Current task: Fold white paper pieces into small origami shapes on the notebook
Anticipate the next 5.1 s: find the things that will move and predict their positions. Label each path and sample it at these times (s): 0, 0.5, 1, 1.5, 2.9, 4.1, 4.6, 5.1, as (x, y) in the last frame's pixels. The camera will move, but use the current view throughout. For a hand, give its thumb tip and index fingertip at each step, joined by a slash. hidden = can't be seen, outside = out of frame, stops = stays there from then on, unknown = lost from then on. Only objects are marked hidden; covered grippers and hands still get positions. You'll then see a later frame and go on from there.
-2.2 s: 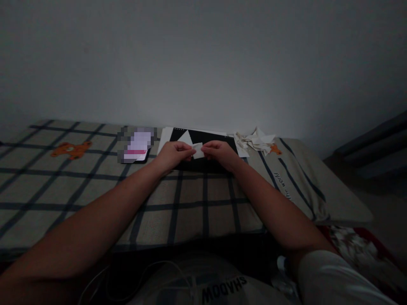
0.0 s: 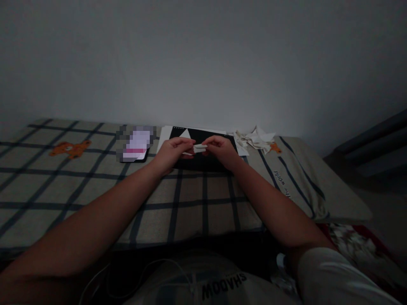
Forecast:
small white folded paper: (199, 148) (198, 149) (197, 150) (200, 148) (198, 151) (199, 151) (195, 150) (209, 144)
left hand: (195, 144)/(196, 144) (197, 148)/(196, 149) (198, 150)/(197, 149) (197, 148)/(198, 149) (197, 149)/(195, 152) (198, 150)/(195, 152) (194, 147)/(192, 152) (192, 149)/(193, 148)
right hand: (204, 147)/(203, 146) (202, 146)/(198, 144) (199, 149)/(198, 149) (203, 147)/(202, 148) (200, 149)/(200, 150) (201, 149)/(199, 150) (198, 155)/(197, 155) (212, 145)/(213, 147)

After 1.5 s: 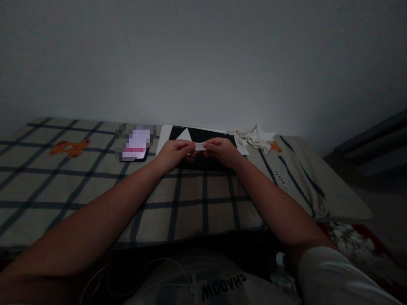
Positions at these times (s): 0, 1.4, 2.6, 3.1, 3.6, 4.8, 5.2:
small white folded paper: (200, 147) (198, 150) (199, 151) (195, 149) (209, 143) hidden (234, 144)
larger white paper sheet: (185, 136) (185, 136) (185, 136) (185, 136) (185, 136) (194, 144) (198, 146)
left hand: (197, 147)/(199, 148) (197, 148)/(195, 151) (198, 150)/(195, 152) (194, 146)/(192, 151) (192, 148)/(193, 147) (195, 157)/(195, 150) (196, 155)/(197, 150)
right hand: (204, 146)/(202, 147) (200, 148)/(200, 149) (201, 149)/(200, 149) (198, 154)/(197, 155) (212, 144)/(213, 146) (207, 150)/(205, 147) (203, 152)/(200, 153)

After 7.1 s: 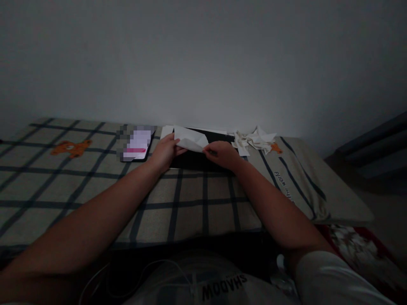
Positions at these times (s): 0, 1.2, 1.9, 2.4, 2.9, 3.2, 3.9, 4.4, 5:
larger white paper sheet: (190, 140) (194, 138) (197, 152) (198, 149) (197, 151) (195, 152) (197, 158) stops
left hand: (182, 141)/(185, 134) (193, 144)/(191, 132) (192, 144)/(189, 131) (194, 144)/(197, 142) (193, 144)/(193, 144) stops

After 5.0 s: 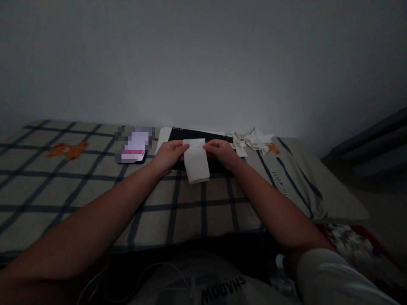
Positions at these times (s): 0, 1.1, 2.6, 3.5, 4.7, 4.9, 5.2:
larger white paper sheet: (196, 160) (194, 154) (195, 142) (195, 137) (199, 135) stops

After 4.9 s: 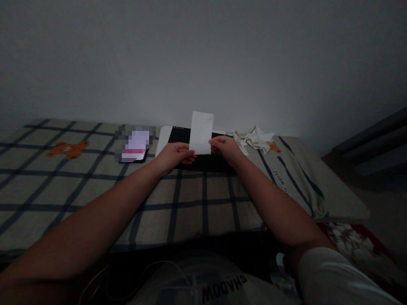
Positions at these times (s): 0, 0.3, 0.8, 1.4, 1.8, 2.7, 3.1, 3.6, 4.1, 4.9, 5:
larger white paper sheet: (201, 133) (201, 132) (197, 154) (196, 163) (197, 156) (198, 157) (198, 155) (197, 146) (196, 148) stops
left hand: (195, 152)/(196, 151) (189, 144)/(189, 145) (190, 148)/(190, 148) (195, 153)/(196, 153) (189, 148)/(191, 148) (189, 150)/(191, 149) (187, 148)/(188, 147) (184, 147)/(186, 148) (184, 151)/(184, 153) (189, 155)/(189, 153) (189, 155)/(190, 155)
right hand: (208, 142)/(208, 145) (206, 143)/(207, 147) (203, 149)/(200, 144) (197, 153)/(198, 152) (208, 146)/(208, 148) (204, 148)/(205, 149) (207, 146)/(207, 147) (209, 150)/(210, 152) (209, 154)/(208, 156) (207, 155)/(204, 156) (207, 155)/(204, 156)

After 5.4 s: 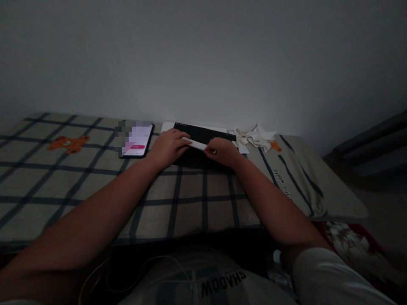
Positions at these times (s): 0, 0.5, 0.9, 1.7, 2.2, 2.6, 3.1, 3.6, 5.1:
larger white paper sheet: (198, 145) (199, 147) (196, 139) (203, 133) (199, 131) (202, 139) (205, 147) stops
left hand: (189, 147)/(192, 146) (192, 154)/(196, 150) (203, 168)/(208, 163) (201, 164)/(204, 156) (199, 137)/(201, 135) (195, 140)/(196, 135) (199, 149)/(199, 135) (204, 155)/(204, 147) (207, 157)/(206, 143)
right hand: (207, 152)/(207, 153) (207, 155)/(205, 154) (213, 143)/(209, 141) (218, 137)/(215, 137) (204, 147)/(204, 149) (212, 138)/(211, 137) (213, 145)/(212, 138) (213, 146)/(210, 139) (210, 150)/(211, 149)

